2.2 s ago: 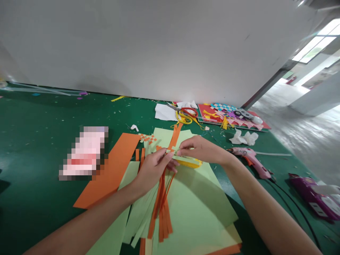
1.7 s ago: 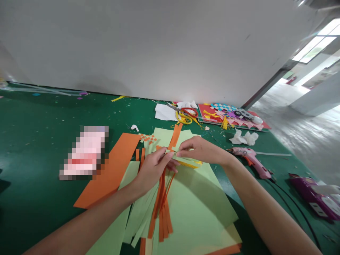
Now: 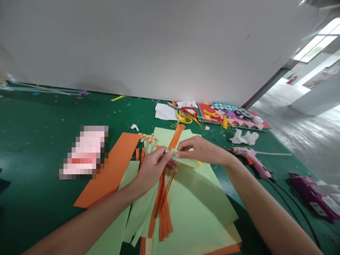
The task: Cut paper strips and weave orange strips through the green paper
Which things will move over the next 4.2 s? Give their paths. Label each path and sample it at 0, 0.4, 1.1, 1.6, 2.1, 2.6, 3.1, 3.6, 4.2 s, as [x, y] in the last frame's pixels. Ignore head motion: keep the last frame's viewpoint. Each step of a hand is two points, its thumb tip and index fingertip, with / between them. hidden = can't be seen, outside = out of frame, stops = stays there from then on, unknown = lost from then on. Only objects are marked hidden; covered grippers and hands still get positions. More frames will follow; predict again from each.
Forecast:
woven orange and green paper piece: [173, 152] [173, 152] [173, 152] [168, 149] [163, 146] stops
single orange paper strip: hidden hidden hidden hidden hidden hidden [169, 211] [173, 209] [174, 167]
left hand: [173, 152]/[169, 162] [173, 153]/[170, 161] [172, 150]/[172, 160] [168, 146]/[169, 154] [164, 143]/[163, 150] [163, 142]/[162, 148] [164, 144]/[161, 148] [167, 147]/[162, 149] [168, 149]/[163, 148]
right hand: [177, 155]/[184, 159] [179, 156]/[185, 159] [179, 156]/[187, 160] [180, 143]/[178, 142] [173, 185]/[172, 191] [156, 207]/[169, 195] [166, 189]/[172, 194] [167, 189]/[170, 192] [179, 168]/[183, 173]

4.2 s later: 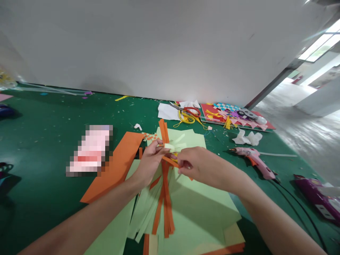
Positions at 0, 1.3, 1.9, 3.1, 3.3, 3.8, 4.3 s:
woven orange and green paper piece: [166, 145] [162, 141] stops
single orange paper strip: [177, 166] [181, 151] [184, 146] [184, 150] [185, 150] [186, 153] [186, 149]
left hand: [172, 148]/[166, 147] [168, 143]/[166, 147] [164, 141]/[161, 146] [165, 142]/[163, 148] [167, 143]/[164, 146] [167, 144]/[165, 144] [164, 141]/[163, 145]
right hand: [183, 167]/[186, 172] [179, 150]/[187, 157] [183, 147]/[187, 152] [180, 151]/[185, 155] [182, 150]/[186, 155] [183, 152]/[187, 159] [181, 147]/[183, 156]

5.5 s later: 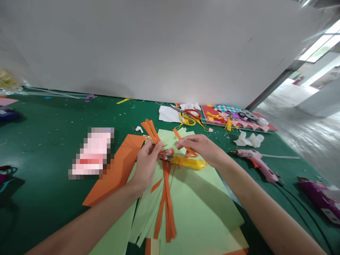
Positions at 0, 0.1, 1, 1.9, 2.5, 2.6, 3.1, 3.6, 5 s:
single orange paper strip: [184, 143] [187, 145] [188, 148] [195, 139] [194, 137] [194, 136] [193, 138] [193, 138] [182, 157]
right hand: [180, 141]/[178, 149] [180, 142]/[180, 151] [182, 145]/[184, 156] [190, 134]/[193, 144] [190, 132]/[192, 141] [190, 131]/[192, 141] [189, 134]/[191, 144] [188, 133]/[190, 143] [179, 150]/[177, 157]

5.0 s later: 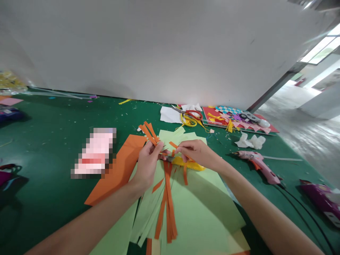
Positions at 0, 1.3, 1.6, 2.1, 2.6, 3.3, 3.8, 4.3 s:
single orange paper strip: [183, 157] [181, 161] [181, 162] [182, 163] [177, 159] [175, 157] [177, 159] [174, 158]
left hand: [164, 142]/[163, 147] [171, 146]/[170, 152] [166, 143]/[165, 150] [167, 143]/[167, 149] [164, 142]/[164, 149] [168, 144]/[167, 152] [165, 143]/[166, 152] [164, 142]/[164, 152]
right hand: [180, 150]/[179, 158] [172, 149]/[173, 160] [171, 154]/[175, 165] [172, 152]/[174, 163] [172, 156]/[172, 165] [172, 153]/[173, 164] [172, 152]/[174, 163] [171, 154]/[173, 167]

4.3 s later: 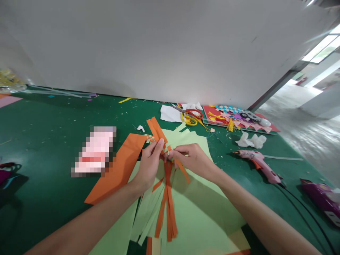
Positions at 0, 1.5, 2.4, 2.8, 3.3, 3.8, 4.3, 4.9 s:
woven orange and green paper piece: [164, 145] [174, 145] [180, 151] [179, 153] [178, 149] [176, 148] [176, 148] [173, 147]
left hand: [164, 141]/[164, 151] [174, 147]/[173, 154] [176, 149]/[178, 155] [176, 150]/[176, 157] [173, 148]/[174, 155] [174, 148]/[175, 154] [175, 147]/[176, 151] [174, 147]/[175, 154]
right hand: [171, 153]/[173, 166] [178, 151]/[171, 144] [181, 157]/[178, 158] [181, 157]/[185, 159] [178, 149]/[184, 152] [178, 146]/[185, 150] [178, 144]/[181, 150] [177, 144]/[178, 151]

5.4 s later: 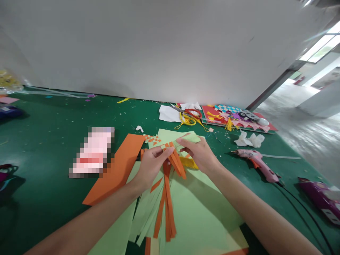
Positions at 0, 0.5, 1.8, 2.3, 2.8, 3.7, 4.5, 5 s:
single orange paper strip: hidden hidden hidden hidden [175, 160] [176, 159] [179, 161] [188, 153]
left hand: [172, 148]/[172, 158] [167, 144]/[169, 138] [170, 146]/[172, 157] [170, 145]/[169, 157] [169, 145]/[159, 160] [169, 146]/[162, 161] [169, 146]/[157, 159] [172, 148]/[161, 161]
right hand: [179, 139]/[179, 141] [181, 137]/[181, 139] [181, 136]/[183, 140] [182, 135]/[183, 136] [176, 152]/[186, 160] [178, 158]/[185, 165] [178, 160]/[191, 171] [188, 152]/[189, 160]

